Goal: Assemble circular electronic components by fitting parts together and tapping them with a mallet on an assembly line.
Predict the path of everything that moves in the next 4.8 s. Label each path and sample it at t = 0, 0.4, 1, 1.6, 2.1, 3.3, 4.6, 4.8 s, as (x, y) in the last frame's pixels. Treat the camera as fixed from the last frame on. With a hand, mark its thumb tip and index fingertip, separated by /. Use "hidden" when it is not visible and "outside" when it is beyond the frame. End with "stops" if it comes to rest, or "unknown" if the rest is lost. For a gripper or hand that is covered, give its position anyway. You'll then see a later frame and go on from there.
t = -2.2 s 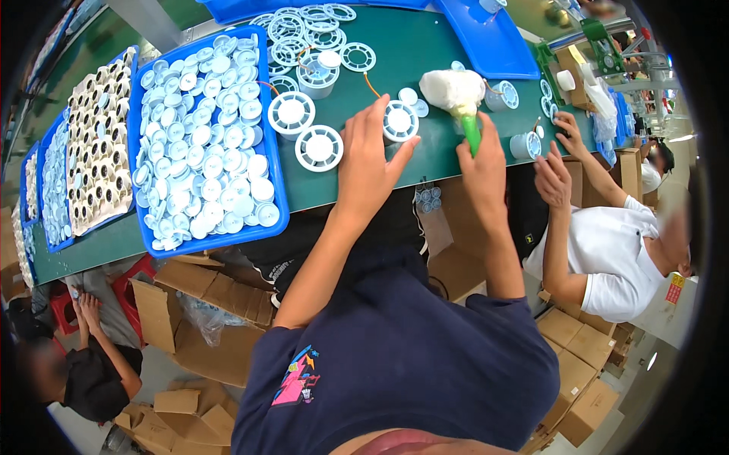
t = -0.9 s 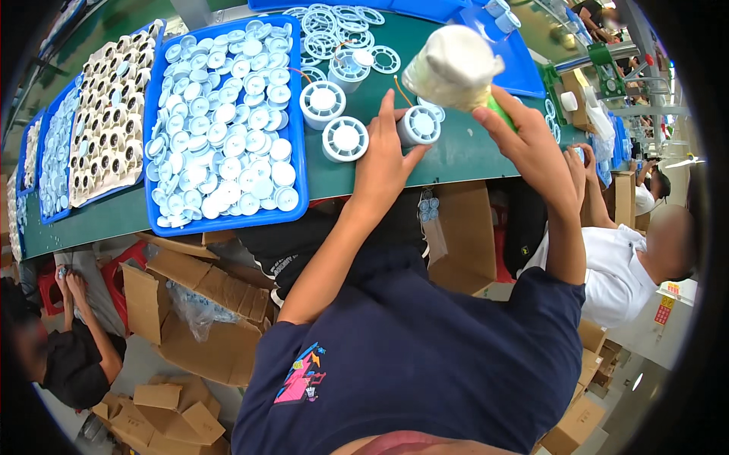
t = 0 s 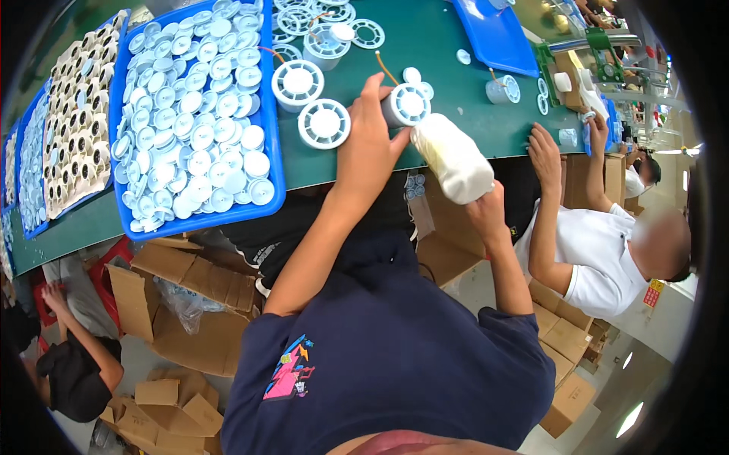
mallet with green handle and white wrapped head: (458, 163) (483, 117) (464, 73) (471, 81) stops
light blue cylindrical housing with orange wire: (408, 105) (409, 105) (405, 104) (358, 90) (345, 92) (354, 85) stops
light blue cylindrical housing with orange wire: (326, 45) (326, 45) (326, 45) (325, 50) (324, 49) (429, 128) (417, 123) (419, 124)
small white round disc: (342, 32) (342, 32) (342, 32) hidden hidden hidden hidden (428, 130)
left hand: (411, 130)/(382, 76) (416, 131)/(384, 72) (443, 153)/(442, 111) (428, 126)/(420, 88) (426, 119)/(411, 89) (396, 106)/(388, 77) (419, 129)/(416, 101) (417, 128)/(415, 103)
right hand: (455, 185)/(459, 156) (475, 140)/(475, 139) (459, 64)/(466, 52) (326, 53)/(323, 25) (317, 56)/(312, 28) (420, 123)/(430, 91) (399, 138)/(420, 111) (405, 154)/(439, 121)

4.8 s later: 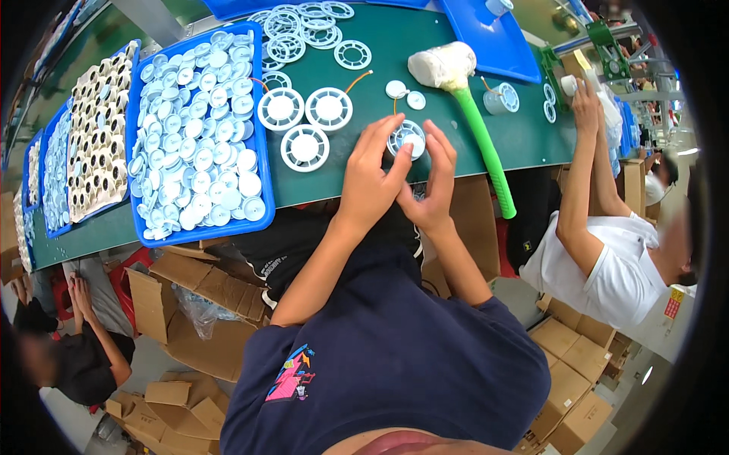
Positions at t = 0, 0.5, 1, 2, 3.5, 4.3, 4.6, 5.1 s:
mallet with green handle and white wrapped head: (460, 93) (460, 93) (460, 93) (460, 93) (464, 88) (480, 178) (463, 190) (442, 146)
light blue spoked plastic ring: (353, 55) (355, 54) (429, 95) (412, 142) (416, 141) (412, 139) stops
left hand: (406, 145)/(403, 119) (409, 144)/(403, 117) (405, 146)/(402, 120) (397, 164)/(398, 117) (428, 163)/(407, 116) (418, 165)/(397, 109) (415, 166)/(384, 105) (417, 165)/(370, 99)
right hand: (398, 171)/(427, 135) (362, 75)/(361, 60) (442, 102)/(441, 88) (404, 167)/(425, 127) (458, 108)/(470, 94) (470, 192)/(475, 168) (465, 190)/(471, 171) (464, 148)/(461, 133)

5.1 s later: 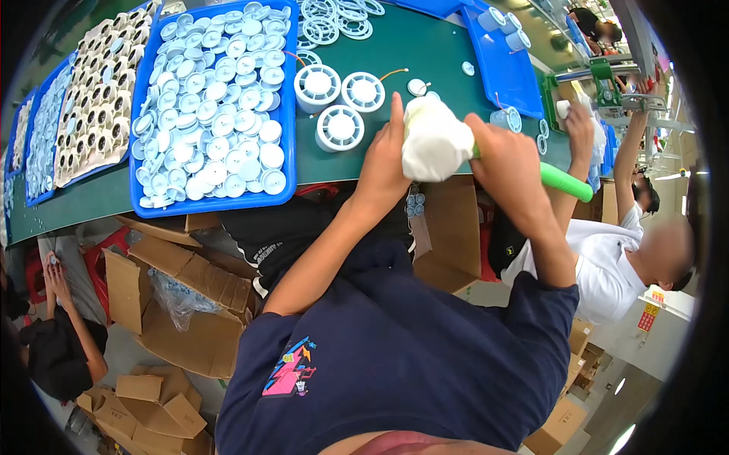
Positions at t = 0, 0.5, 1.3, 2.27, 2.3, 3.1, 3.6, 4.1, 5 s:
mallet with green handle and white wrapped head: (456, 143) (474, 119) (488, 148) (477, 125) stops
light blue cylindrical housing with orange wire: (362, 92) (362, 92) (362, 92) (362, 92) (362, 92) (371, 81) (372, 78) (421, 57) (524, 63)
light blue cylindrical housing with spoked cap: (339, 127) (339, 127) (339, 127) (339, 127) (339, 127) (339, 113) (341, 113) (384, 78) (492, 45)
light blue cylindrical housing with orange wire: (426, 138) (431, 137) (420, 136) hidden hidden hidden hidden hidden (521, 74)
light blue spoked plastic ring: (429, 137) (433, 136) (421, 135) hidden hidden hidden hidden hidden (524, 72)
left hand: (426, 159)/(394, 92) (431, 158)/(405, 96) (424, 154)/(409, 100) (343, 108)/(309, 72) (340, 100)/(309, 65) (316, 90)/(309, 64) (315, 97)/(307, 68) (317, 106)/(302, 74) (312, 101)/(291, 76)
right hand: (474, 148)/(474, 134) (478, 140)/(483, 136) (481, 170)/(488, 150) (333, 146)/(336, 79) (328, 143)/(334, 77) (321, 139)/(340, 67) (331, 135)/(343, 78) (366, 94)/(386, 61) (435, 43)/(467, 33)

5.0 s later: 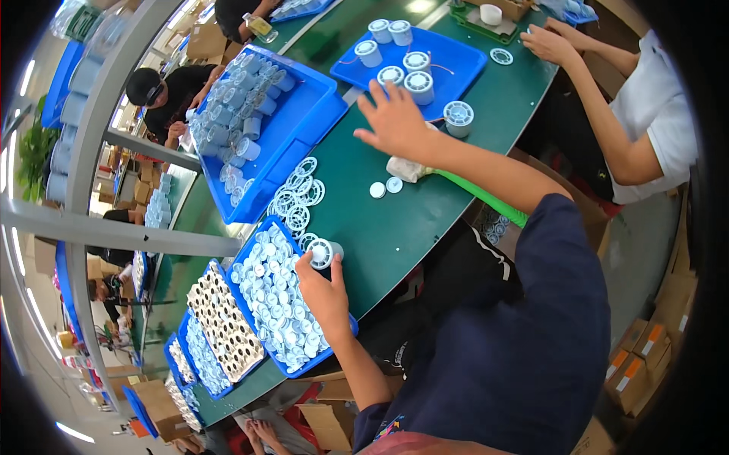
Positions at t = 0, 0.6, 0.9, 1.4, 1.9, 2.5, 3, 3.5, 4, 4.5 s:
light blue cylindrical housing with red wire: (323, 254) (337, 158) (396, 100) (408, 81) stops
bunch of light blue open housings with wires: hidden hidden hidden hidden hidden hidden (282, 95) (288, 100) (278, 112) (226, 131)
left hand: (335, 258)/(312, 255) (332, 166)/(306, 149) (405, 98)/(381, 87) (410, 94)/(392, 74) (279, 159)/(271, 156) (261, 101)/(266, 94) (280, 101)/(286, 86) (282, 100)/(287, 95) (273, 119)/(271, 104) (222, 138)/(215, 120)
right hand: (360, 133)/(362, 98) (350, 171)/(363, 157) (341, 179)/(357, 164) (351, 167)/(347, 155) (356, 150)/(370, 145) (369, 154)/(382, 151) (376, 153)/(384, 150) (370, 162)/(392, 159) (386, 185)/(392, 170) (448, 185)/(446, 147)

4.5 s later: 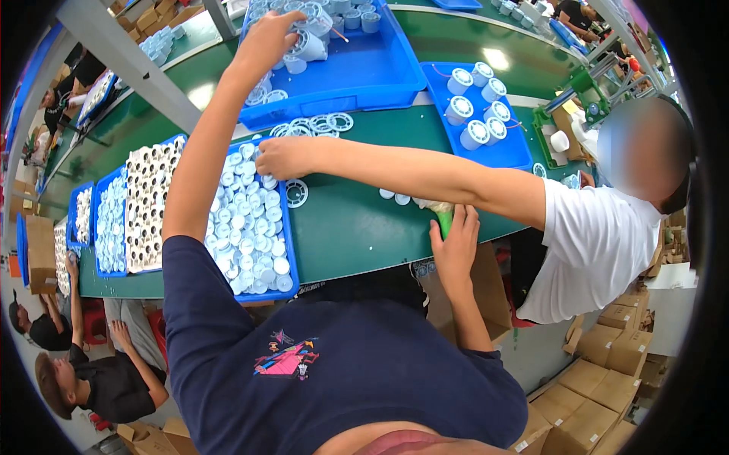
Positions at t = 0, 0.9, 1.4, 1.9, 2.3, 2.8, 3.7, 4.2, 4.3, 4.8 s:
mallet with green handle and white wrapped head: (441, 213) (399, 250) (380, 236) (385, 226) (385, 224) stops
bunch of light blue open housings with wires: (309, 36) (288, 98) (429, 152) stops
bunch of light blue open housings with wires: hidden hidden hidden (290, 56) (290, 58) (295, 61) (388, 140) stops
bunch of light blue open housings with wires: hidden hidden hidden hidden hidden hidden hidden (261, 83) (260, 81) (282, 81)
left hand: (294, 36)/(304, 17) (255, 108)/(276, 79) (417, 153)/(431, 141) (375, 92)/(383, 73) (288, 62)/(283, 47) (286, 65)/(291, 54) (377, 146)/(387, 127) (268, 71)/(259, 63) (262, 68)/(253, 66) (273, 79)/(279, 77)
right hand: (436, 225)/(459, 200) (400, 262)/(411, 233) (381, 249)/(379, 218) (388, 243)/(387, 213) (389, 244)/(388, 213) (385, 244)/(386, 211) (384, 238)/(383, 208) stops

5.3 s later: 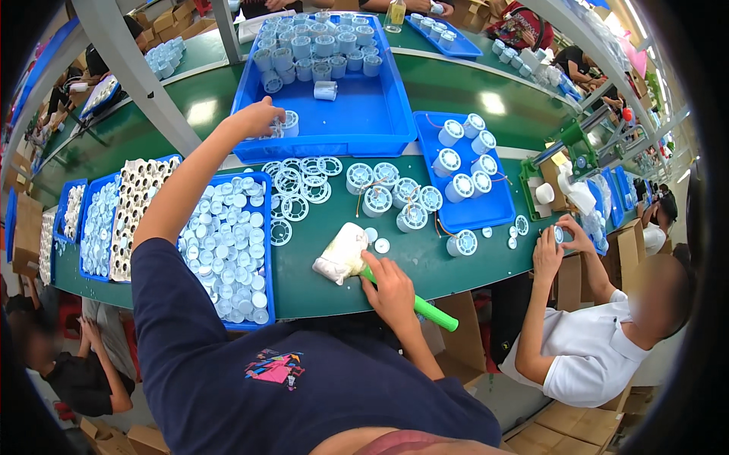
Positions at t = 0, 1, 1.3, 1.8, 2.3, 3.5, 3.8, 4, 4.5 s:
mallet with green handle and white wrapped head: (361, 266) (361, 266) (360, 266) (361, 268) (372, 286) (358, 276) stops
bunch of light blue open housings with wires: (282, 125) (280, 122) (283, 117) (292, 90) (336, 208) (350, 212) stops
light blue open housing with orange wire: hidden hidden hidden hidden hidden (322, 206) (322, 206) (323, 199) (304, 247)
left hand: (266, 137)/(281, 122) (264, 137)/(277, 119) (270, 128)/(282, 111) (275, 94)/(292, 77) (312, 210)/(338, 196) (268, 258)/(264, 244) (329, 254)/(319, 230) (325, 211)/(325, 176) (323, 251)/(304, 224)
right hand: (364, 279)/(364, 252) (363, 278)/(363, 249) (362, 276)/(362, 248) (360, 278)/(361, 249) (379, 294)/(373, 268) (374, 245)/(377, 227) (381, 242)/(381, 226) (371, 244)/(371, 229) (391, 229)/(390, 223)

